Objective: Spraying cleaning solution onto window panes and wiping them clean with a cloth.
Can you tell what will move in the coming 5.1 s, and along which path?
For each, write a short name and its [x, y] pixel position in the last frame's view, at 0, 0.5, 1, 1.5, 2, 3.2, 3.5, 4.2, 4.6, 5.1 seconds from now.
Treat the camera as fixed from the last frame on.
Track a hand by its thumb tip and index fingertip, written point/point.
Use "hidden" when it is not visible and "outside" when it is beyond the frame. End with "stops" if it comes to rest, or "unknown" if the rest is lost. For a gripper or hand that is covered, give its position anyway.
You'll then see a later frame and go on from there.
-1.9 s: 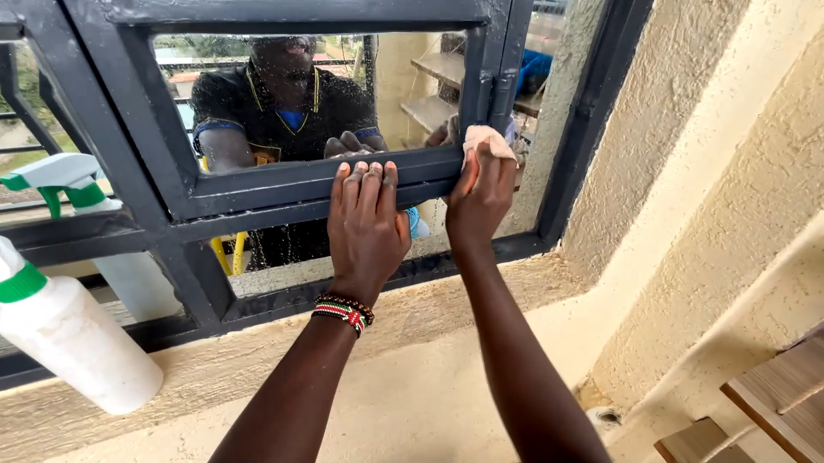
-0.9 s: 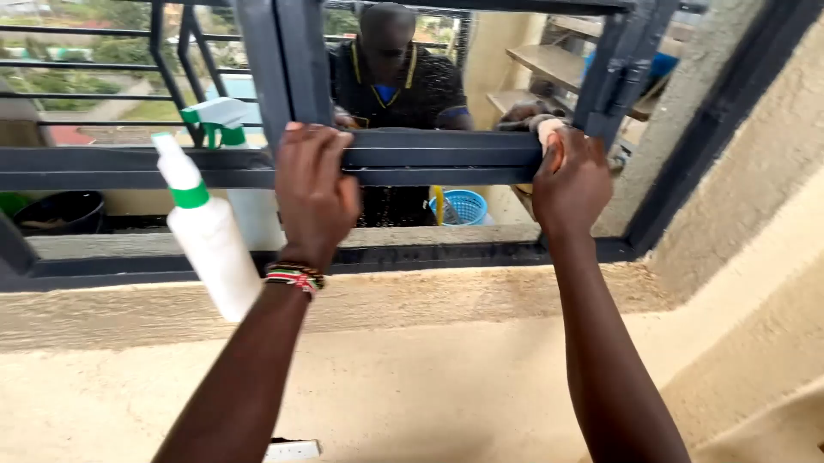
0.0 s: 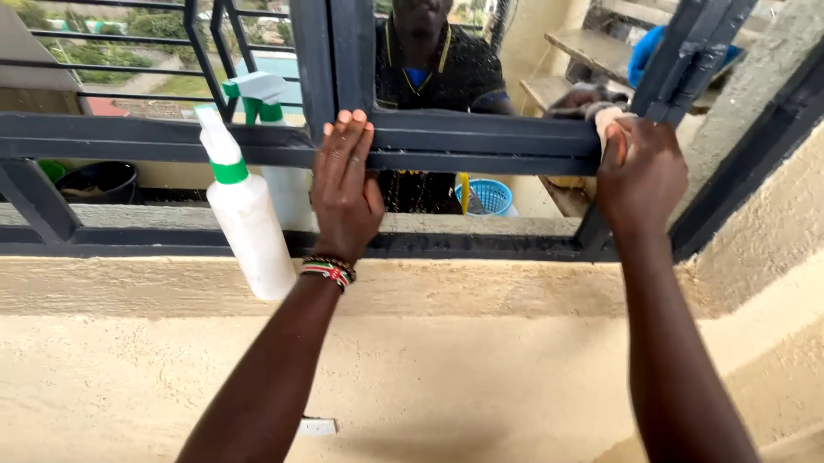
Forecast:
pale pink cleaning cloth: [613, 123] [398, 103] [506, 105] [522, 114] [552, 121] [698, 38] [455, 12] [425, 101] [548, 51] [436, 215]
left hand: [358, 170]/[369, 122] [355, 161]/[360, 120] [351, 169]/[354, 117] [355, 174]/[366, 127] [487, 199]/[506, 145] [349, 121]/[353, 64] [353, 119]/[364, 61] [358, 121]/[363, 65] [353, 119]/[366, 61] [393, 203]/[406, 164]
right hand: [609, 129]/[612, 123] [399, 119]/[400, 111] [509, 117]/[517, 113] [521, 119]/[531, 108] [548, 128]/[556, 120] [648, 49]/[660, 31] [417, 5]/outside [396, 137]/[393, 105] [515, 47]/[557, 26] [458, 191]/[444, 184]

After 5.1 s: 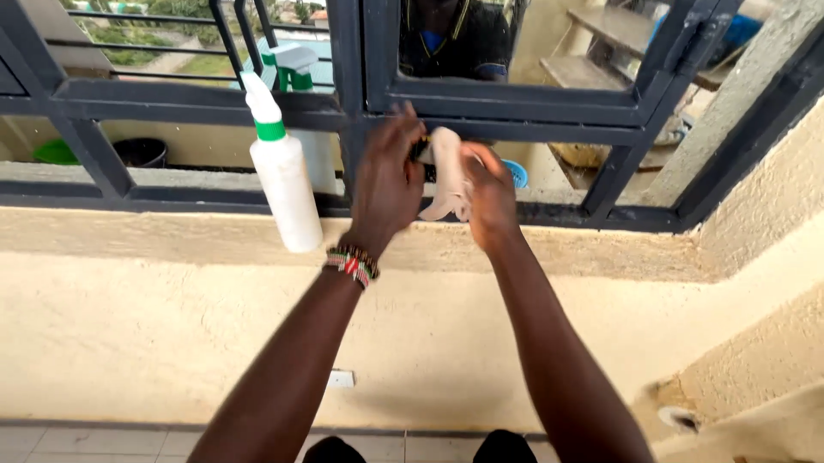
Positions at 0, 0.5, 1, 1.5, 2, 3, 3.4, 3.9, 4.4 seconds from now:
pale pink cleaning cloth: [447, 176] [476, 260] [474, 260] [478, 289] [465, 291] [471, 294] [468, 294] [489, 279] [609, 125]
left hand: [408, 162]/[420, 126] [485, 285]/[466, 240] [444, 286]/[448, 273] [482, 321]/[478, 308] [472, 276]/[466, 268] [466, 275]/[472, 281] [461, 273]/[469, 278] [487, 258]/[478, 255] [403, 47]/[393, 21]
right hand: [468, 153]/[455, 148] [489, 259]/[480, 250] [488, 223]/[483, 235] [485, 241]/[502, 225] [501, 258]/[489, 255] [496, 263]/[489, 257] [478, 286]/[478, 254] [513, 282]/[494, 258] [605, 124]/[612, 115]

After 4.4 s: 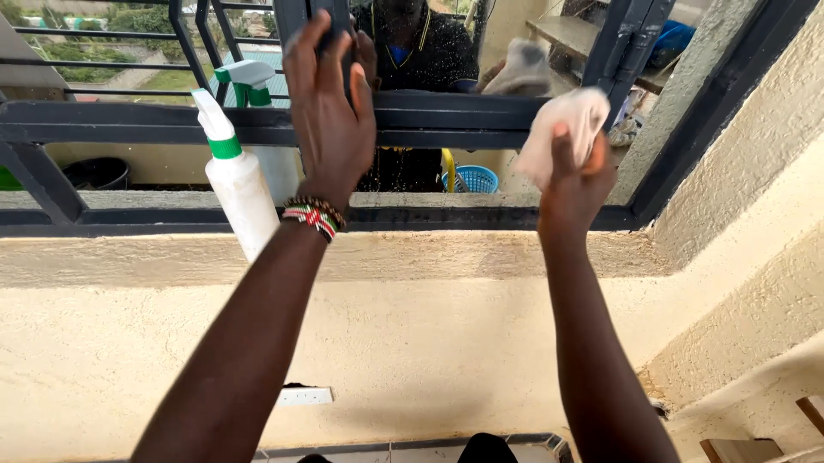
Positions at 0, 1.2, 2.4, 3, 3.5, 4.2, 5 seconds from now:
pale pink cleaning cloth: [563, 132] [496, 9] outside [468, 9] [388, 81] [516, 98] [571, 53]
left hand: [357, 64]/[346, 38] [344, 66]/[328, 3] [339, 66]/[319, 9] [340, 67]/[333, 9] [321, 69]/[313, 10] [456, 130]/[462, 111] [457, 131]/[463, 108]
right hand: [559, 132]/[566, 123] [469, 33]/outside [375, 9]/outside [447, 30]/outside [380, 107]/[368, 85] [520, 109]/[524, 92] [577, 48]/[605, 32]

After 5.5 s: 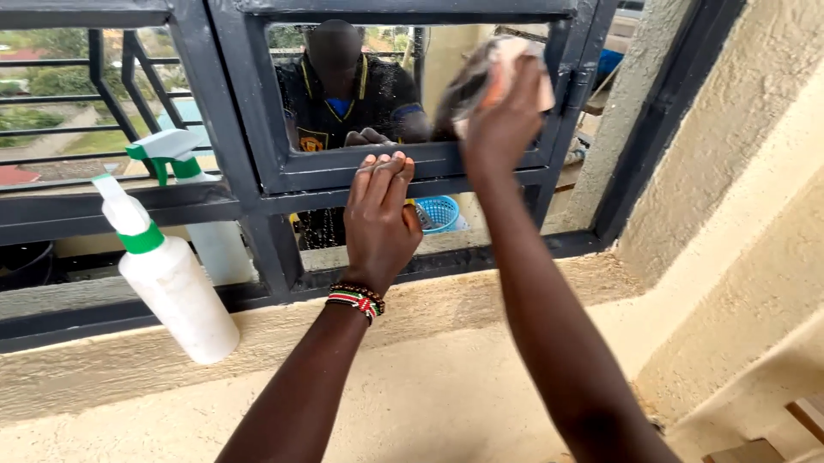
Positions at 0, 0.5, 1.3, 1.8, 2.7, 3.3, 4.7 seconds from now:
pale pink cleaning cloth: [511, 77] [515, 121] [466, 150] [486, 147] [358, 156] [227, 179] [237, 218]
white and green spray bottle: [174, 289] [174, 289] [174, 289] [174, 289] [174, 289] [174, 289] [138, 289]
left hand: [400, 202]/[408, 159] [398, 202]/[407, 160] [399, 199]/[403, 158] [402, 198]/[404, 153] [287, 242]/[287, 186] [242, 274]/[233, 246] [191, 311]/[99, 303]
right hand: [499, 70]/[522, 51] [508, 116]/[527, 93] [460, 149]/[466, 163] [477, 146]/[484, 159] [371, 153]/[375, 128] [259, 164]/[267, 141] [272, 202]/[260, 178]

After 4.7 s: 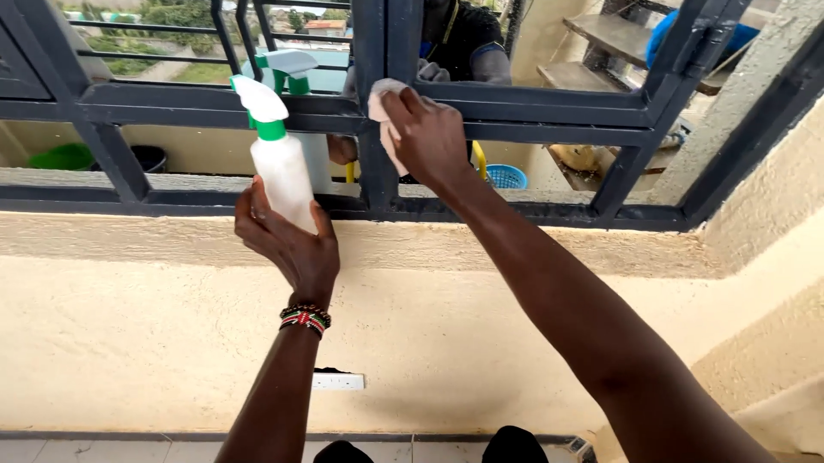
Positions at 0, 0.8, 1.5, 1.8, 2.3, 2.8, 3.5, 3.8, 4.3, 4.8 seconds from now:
pale pink cleaning cloth: [390, 113] [627, 172] [708, 151] [667, 196] [464, 231] [411, 238] [337, 249] stops
white and green spray bottle: [283, 175] [306, 193] [306, 193] [306, 193] [306, 193] [276, 182] [497, 296] [492, 299] [438, 307] [461, 313]
left hand: [312, 206]/[256, 180] [516, 233]/[525, 210] [557, 263]/[567, 250] [544, 271]/[555, 258] [444, 252]/[423, 224] [363, 245]/[355, 221] [429, 226]/[434, 202] [425, 221]/[423, 188] [376, 229]/[356, 184] [402, 228]/[416, 209]
right hand: [389, 125]/[386, 100] [616, 156]/[630, 148] [675, 171]/[685, 147] [660, 204]/[667, 193] [470, 217]/[477, 197] [251, 138]/[298, 95] [504, 248]/[507, 226] [490, 266]/[493, 255] [433, 279]/[434, 254] [456, 293]/[458, 277]

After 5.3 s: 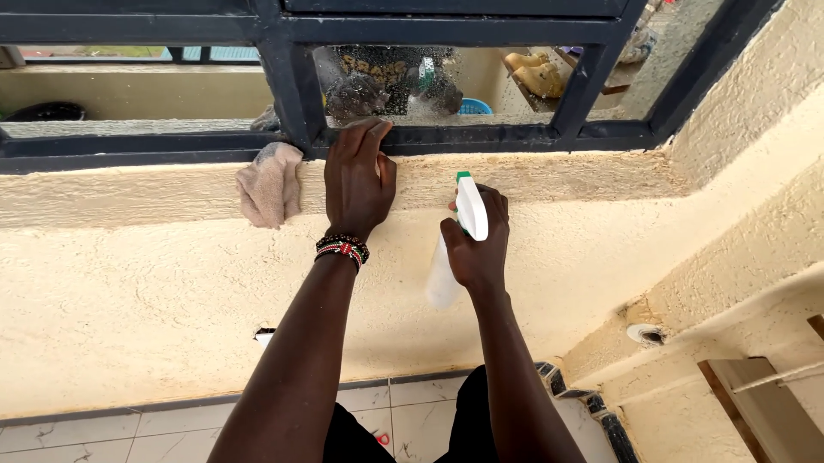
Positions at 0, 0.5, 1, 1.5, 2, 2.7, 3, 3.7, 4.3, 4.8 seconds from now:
white and green spray bottle: [453, 250] [503, 251] [489, 235] [415, 248] [397, 256] [393, 267] [419, 262] [504, 266] [551, 264] [549, 242]
left hand: [380, 155]/[385, 124] [384, 160]/[388, 132] [379, 155]/[384, 130] [354, 138]/[358, 115] [302, 138]/[288, 106] [299, 157]/[267, 118] [326, 159]/[305, 109] [414, 156]/[425, 128] [493, 164]/[493, 134] [488, 163]/[488, 134]
right hand: [449, 226]/[455, 199] [503, 221]/[510, 210] [493, 202]/[503, 189] [399, 224]/[404, 204] [382, 230]/[380, 213] [379, 224]/[377, 215] [410, 220]/[412, 211] [497, 219]/[500, 214] [550, 223]/[554, 218] [550, 204]/[558, 195]

